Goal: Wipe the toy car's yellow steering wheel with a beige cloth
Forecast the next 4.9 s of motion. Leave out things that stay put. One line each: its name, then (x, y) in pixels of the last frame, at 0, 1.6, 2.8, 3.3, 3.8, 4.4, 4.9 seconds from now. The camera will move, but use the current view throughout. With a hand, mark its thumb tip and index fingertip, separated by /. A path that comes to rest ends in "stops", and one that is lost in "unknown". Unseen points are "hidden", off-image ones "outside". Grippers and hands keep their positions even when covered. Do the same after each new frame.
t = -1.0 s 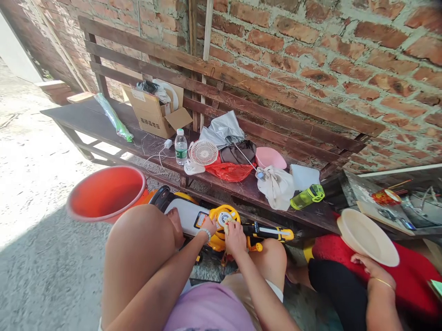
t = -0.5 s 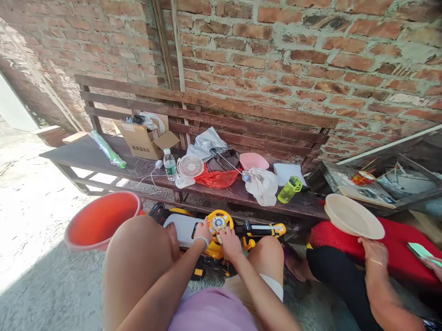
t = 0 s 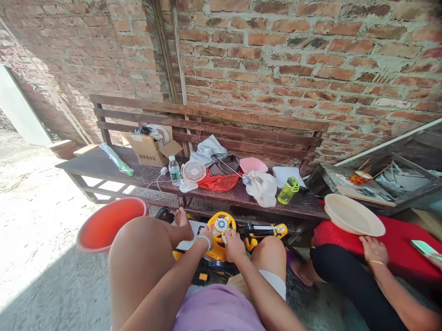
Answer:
beige cloth: (225, 237) (223, 215) (227, 219) (221, 227) (220, 220) (228, 236) (221, 215)
left hand: (217, 247)/(213, 225) (214, 231)/(214, 233) stops
right hand: (228, 242)/(226, 237) (223, 216)/(224, 211) (226, 230)/(226, 223) (220, 238)/(218, 234) (221, 222)/(223, 220) (226, 244)/(226, 241) (221, 223)/(221, 217)

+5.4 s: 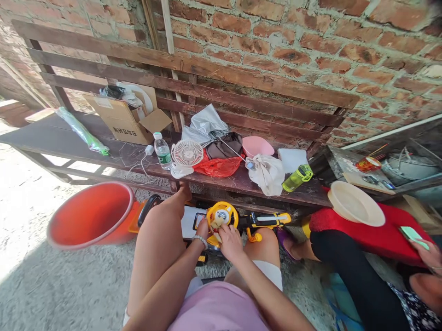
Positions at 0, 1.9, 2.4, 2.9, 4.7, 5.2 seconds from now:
beige cloth: (218, 227) (215, 227) (225, 205) (232, 210) (227, 231) (221, 206)
right hand: (221, 236)/(219, 235) (215, 233)/(212, 230) (228, 214)/(222, 206) (230, 205)/(231, 205) (230, 240)/(227, 236) (221, 213)/(217, 207)

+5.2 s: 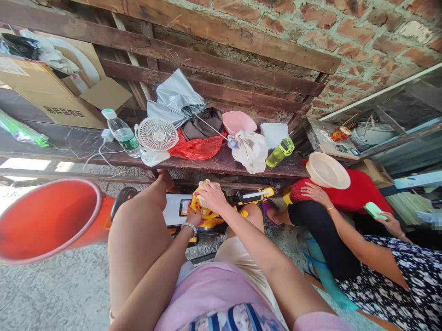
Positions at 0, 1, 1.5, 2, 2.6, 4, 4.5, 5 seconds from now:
beige cloth: (203, 191) (206, 217) (205, 196) (207, 214) (215, 189) (214, 234) (234, 206) (241, 199)
right hand: (204, 198)/(199, 193) (209, 225)/(208, 218) (204, 205)/(200, 199) (212, 223)/(206, 218) (215, 193)/(216, 187) (210, 219)/(210, 221) (233, 200)/(236, 194) (240, 190)/(241, 190)

